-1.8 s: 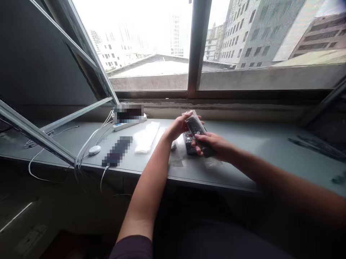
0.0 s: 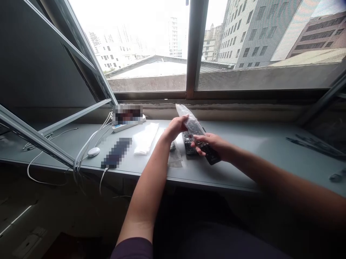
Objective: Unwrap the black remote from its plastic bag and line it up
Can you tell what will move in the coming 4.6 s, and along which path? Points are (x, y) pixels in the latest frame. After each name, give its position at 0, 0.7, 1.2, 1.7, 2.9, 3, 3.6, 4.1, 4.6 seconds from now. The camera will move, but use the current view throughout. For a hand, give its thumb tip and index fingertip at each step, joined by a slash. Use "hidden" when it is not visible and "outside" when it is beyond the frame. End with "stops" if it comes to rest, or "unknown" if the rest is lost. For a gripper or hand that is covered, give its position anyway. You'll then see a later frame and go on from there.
black remote control: (204, 145) (213, 132) (205, 145) (206, 146) (210, 147) (209, 145) stops
clear plastic bag: hidden (178, 119) (184, 117) (183, 124) (183, 126) (184, 123) (180, 125) (154, 131) (150, 138)
right hand: (191, 137)/(194, 143) (203, 122)/(199, 123) (192, 142)/(186, 144) (193, 145)/(186, 145) (199, 135)/(188, 145) (199, 131)/(187, 142) (194, 132)/(186, 140) (193, 132)/(187, 140) (195, 132)/(188, 141)

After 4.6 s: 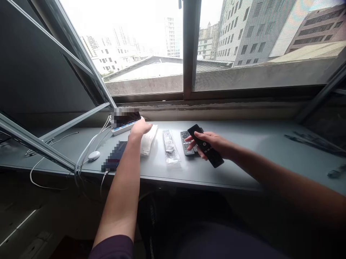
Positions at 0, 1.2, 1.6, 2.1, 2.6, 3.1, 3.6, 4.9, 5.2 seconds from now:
black remote control: (205, 145) (206, 138) (203, 132) (201, 130) (200, 126) (197, 126) (201, 126) (202, 135) (198, 128)
left hand: (152, 127)/(146, 124) (205, 117)/(204, 122) (179, 110)/(183, 115) (170, 115)/(175, 118) (170, 113)/(176, 118) (172, 114)/(177, 118) (173, 114)/(178, 119) (173, 114)/(178, 119) (177, 112)/(181, 118)
right hand: (192, 133)/(186, 141) (197, 124)/(193, 130) (201, 125)/(195, 127) (200, 126)/(194, 126) (195, 135)/(196, 127) (197, 129)/(195, 128) (201, 123)/(195, 124) (193, 137)/(199, 131) (193, 136)/(195, 127)

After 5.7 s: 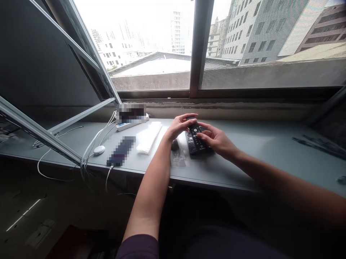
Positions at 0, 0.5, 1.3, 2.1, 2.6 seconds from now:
black remote control: (196, 135) (190, 132) (184, 142) stops
left hand: (198, 119)/(197, 116) (185, 116)/(188, 121) (178, 125)/(179, 126) (178, 124)/(179, 127) (176, 122)/(177, 125)
right hand: (197, 133)/(195, 122) (193, 146)/(187, 137) (187, 156)/(182, 150) (187, 156)/(185, 154) (187, 159)/(182, 153)

